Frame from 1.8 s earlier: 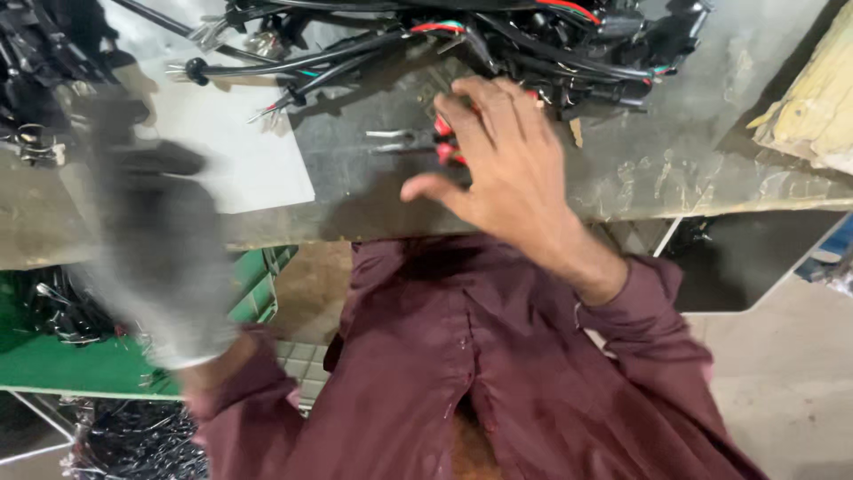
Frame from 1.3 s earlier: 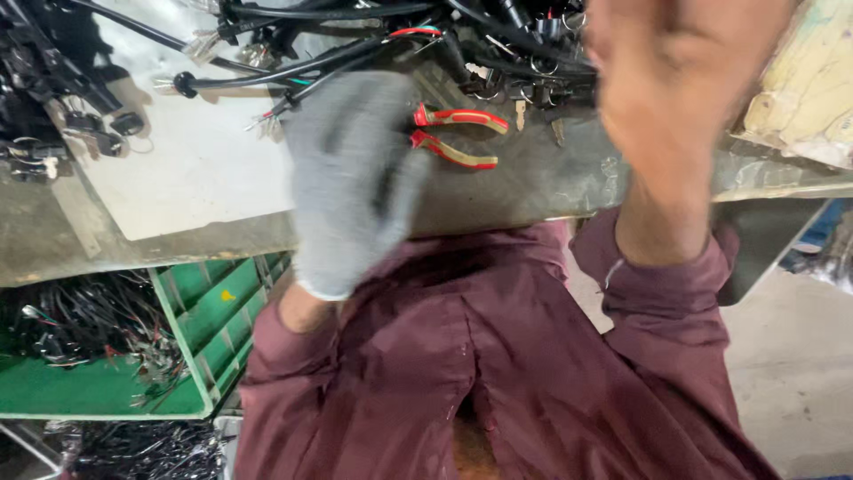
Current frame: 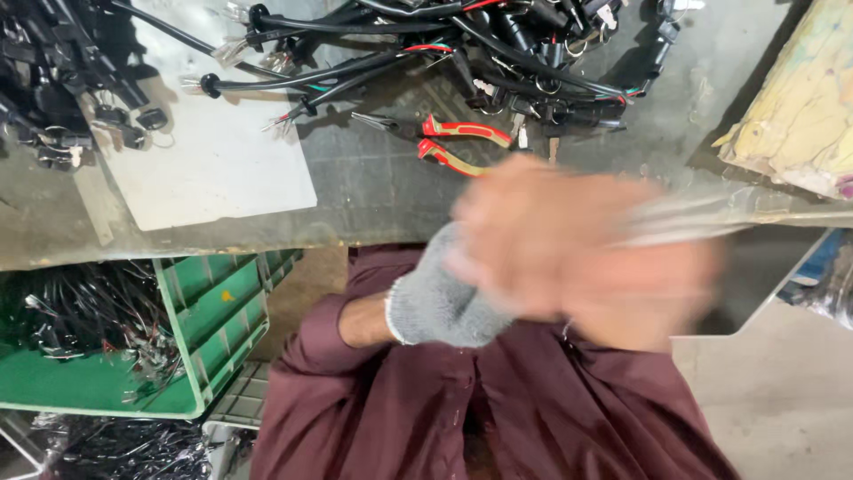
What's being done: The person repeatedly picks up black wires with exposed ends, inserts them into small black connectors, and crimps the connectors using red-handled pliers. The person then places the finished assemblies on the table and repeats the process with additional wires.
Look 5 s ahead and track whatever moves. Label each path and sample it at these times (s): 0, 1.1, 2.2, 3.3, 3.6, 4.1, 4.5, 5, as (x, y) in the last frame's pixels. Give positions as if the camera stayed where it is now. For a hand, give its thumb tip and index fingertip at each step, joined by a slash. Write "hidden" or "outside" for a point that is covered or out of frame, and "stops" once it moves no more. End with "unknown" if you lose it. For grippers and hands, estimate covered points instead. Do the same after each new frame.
red-handled pliers: (433, 136) (433, 136) (433, 136) (487, 137) (470, 166) (476, 184) (472, 188) (456, 197)
black cable with key switch: hidden (295, 226) (310, 122) (396, 94) (494, 114) (487, 118) (472, 117) (474, 119)
left hand: (513, 282)/(513, 251) (437, 206)/(418, 188) (456, 216)/(458, 162) (389, 188)/(400, 169) (403, 211)/(409, 159) (428, 245)/(405, 157) (431, 216)/(402, 152) (414, 213)/(393, 144)
right hand: (581, 238)/(485, 171) (458, 188)/(450, 146) (457, 196)/(434, 177) (459, 168)/(480, 115) (458, 173)/(464, 149) (454, 190)/(455, 164) (458, 203)/(472, 168) (431, 207)/(455, 178)

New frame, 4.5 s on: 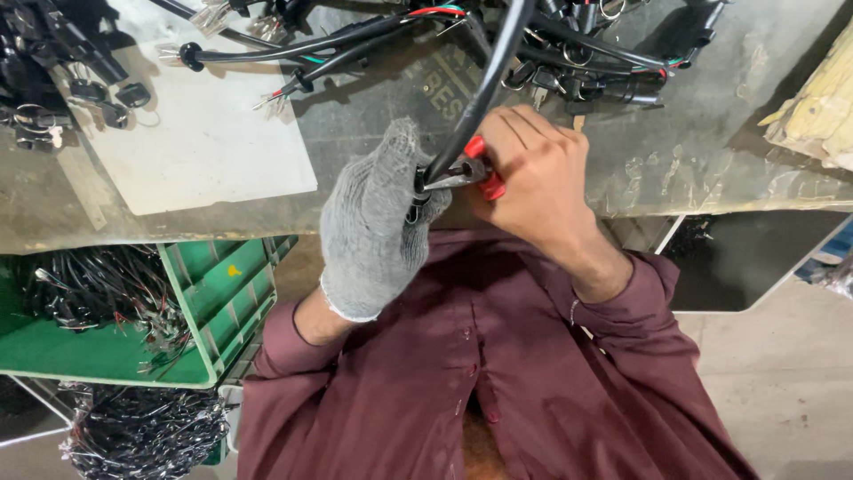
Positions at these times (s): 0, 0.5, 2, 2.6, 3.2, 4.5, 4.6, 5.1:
red-handled pliers: (485, 169) (466, 179) (452, 137) stops
black cable with key switch: (580, 40) (580, 40) hidden (609, 146) (380, 197) (351, 120) (296, 160) (268, 185)
left hand: (439, 199)/(409, 132) (421, 196)/(400, 123) unknown
right hand: (469, 183)/(485, 145) (440, 187)/(466, 156) (487, 76)/(514, 20) outside/(815, 16) (412, 223)/(421, 208) (456, 177)/(468, 135) (456, 161)/(490, 127) (481, 164)/(479, 119)

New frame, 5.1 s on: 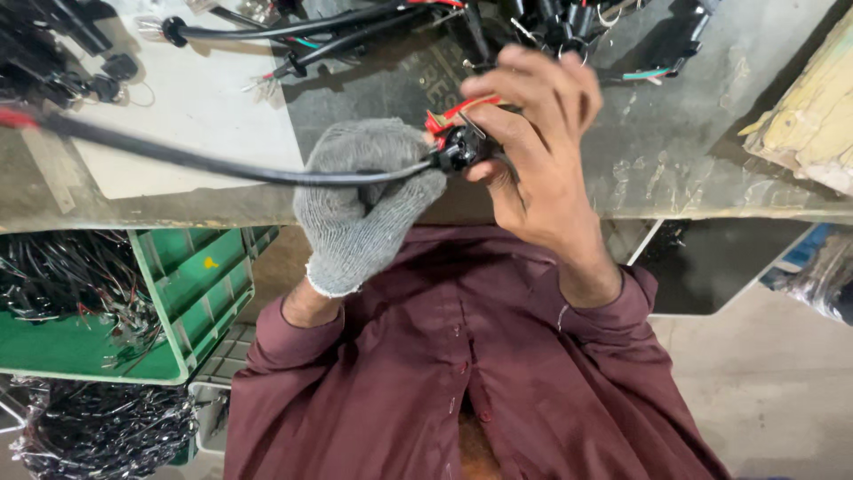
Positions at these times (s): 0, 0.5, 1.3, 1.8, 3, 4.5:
red-handled pliers: (444, 123) (444, 123) hidden hidden (490, 165) (473, 184)
black cable with key switch: (253, 173) (347, 82) (399, 73) (375, 90) (520, 99) (542, 179)
left hand: (445, 176)/(415, 152) (448, 169)/(435, 134) (454, 196)/(465, 138) (443, 190)/(447, 168) (422, 206)/(412, 119) (435, 257)/(456, 165)
right hand: (472, 161)/(473, 116) (470, 172)/(462, 125) (464, 182)/(459, 175) (453, 187)/(446, 139) (443, 143)/(488, 129) (435, 172)/(460, 156)

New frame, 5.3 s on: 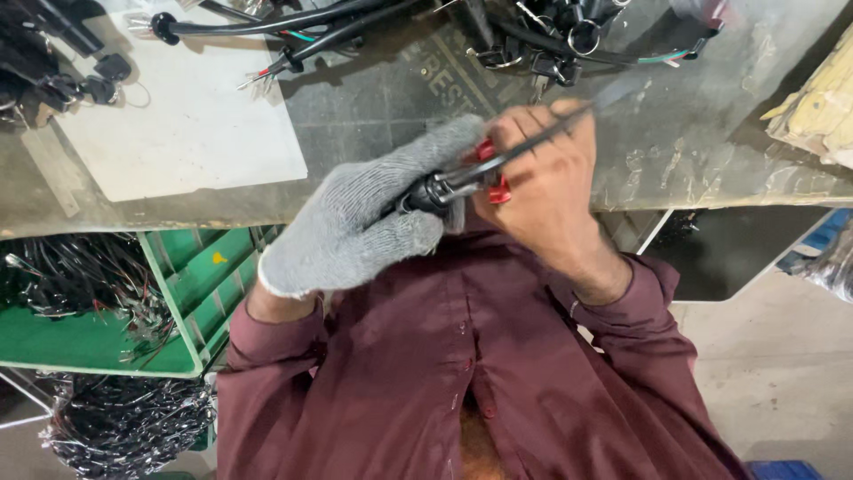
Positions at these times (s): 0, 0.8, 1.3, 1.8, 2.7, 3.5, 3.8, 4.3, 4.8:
red-handled pliers: (490, 173) (512, 163) (470, 127) (493, 134) stops
black cable with key switch: (533, 141) (584, 135) hidden hidden hidden hidden hidden hidden hidden
black cable with key switch: hidden hidden hidden hidden (391, 194) (611, 253) (423, 61) (325, 147) (261, 145)
left hand: (442, 228)/(454, 131) (451, 204)/(450, 134) (64, 90)/(4, 46) (473, 125)/(447, 19) (401, 146)/(396, 123) (527, 273)/(535, 246) (408, 166)/(430, 135) (430, 166)/(426, 128) (439, 174)/(428, 130)
right hand: (462, 148)/(494, 146) (484, 141)/(520, 151) (457, 110)/(481, 51) (650, 26)/outside (432, 223)/(433, 185) outside (484, 149)/(507, 45) (471, 179)/(456, 124) (452, 170)/(457, 128)

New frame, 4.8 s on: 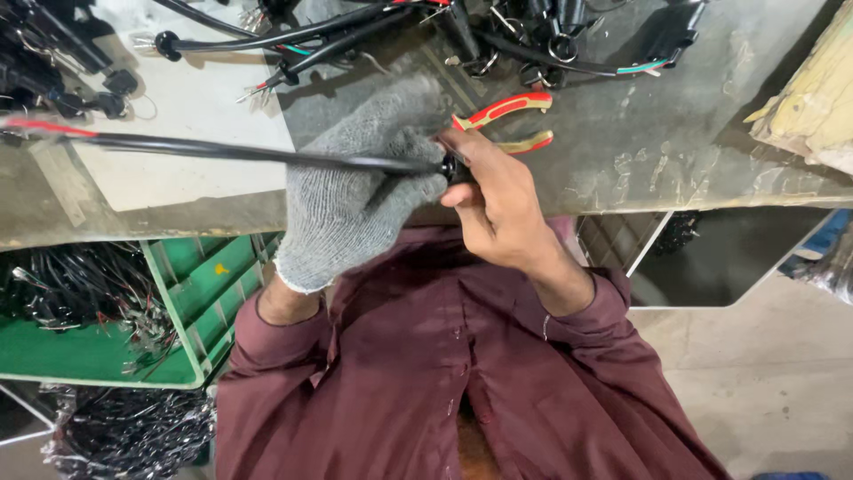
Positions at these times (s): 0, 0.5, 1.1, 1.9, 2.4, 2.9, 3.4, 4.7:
red-handled pliers: (486, 129) (486, 129) (486, 129) (518, 176) (493, 172) (491, 170) (476, 179) (476, 123)
black cable with key switch: (260, 155) (294, 167) (368, 188) (463, 94) (500, 99) (468, 94) (484, 90) hidden
black cable with key switch: (566, 65) (566, 65) (566, 65) (566, 65) (566, 65) (566, 65) (566, 65) (782, 169)
left hand: (433, 181)/(422, 138) (447, 203)/(457, 152) (445, 205)/(448, 191) (426, 207)/(444, 161) (437, 227)/(431, 119) (448, 195)/(407, 121) (430, 193)/(399, 115) (465, 114)/outside
right hand: (446, 177)/(449, 136) (454, 189)/(454, 184) (439, 209)/(431, 161) (489, 175)/(493, 151) (449, 153)/(488, 136) (479, 170)/(488, 154) (450, 186)/(478, 156) (789, 147)/(808, 115)

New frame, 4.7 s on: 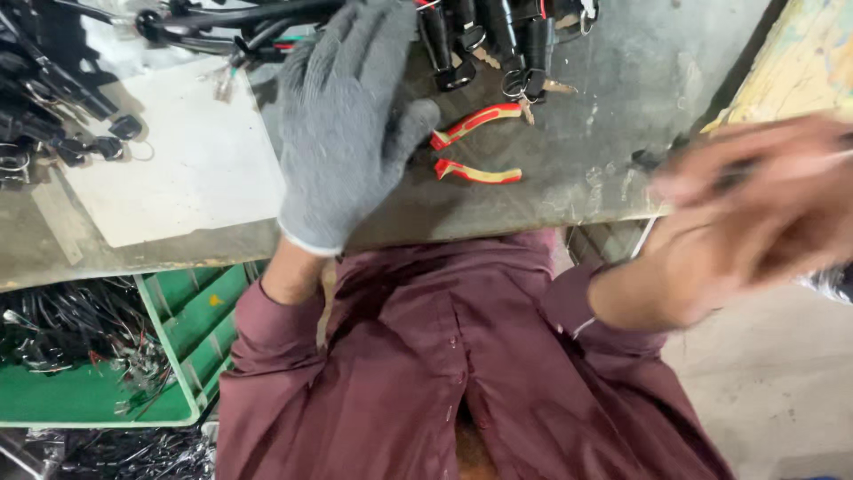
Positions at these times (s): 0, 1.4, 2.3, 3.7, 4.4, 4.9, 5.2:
red-handled pliers: (446, 152) (446, 152) (446, 152) (446, 152) (446, 152) (535, 142) (468, 187)
black cable with key switch: (726, 173) (590, 260) (312, 218) (246, 176) (371, 84) (455, 108) (523, 134)
left hand: (445, 139)/(402, 28) (542, 306)/(529, 241) (422, 213)/(401, 176) (426, 224)/(434, 177) (392, 181)/(386, 127) (413, 209)/(426, 176) (408, 224)/(401, 153)
right hand: (736, 153)/(749, 125) (712, 297)/(693, 239) (455, 211)/(455, 153) (432, 204)/(414, 180) (421, 222)/(439, 136) (504, 184)/(498, 146) (432, 187)/(460, 164)

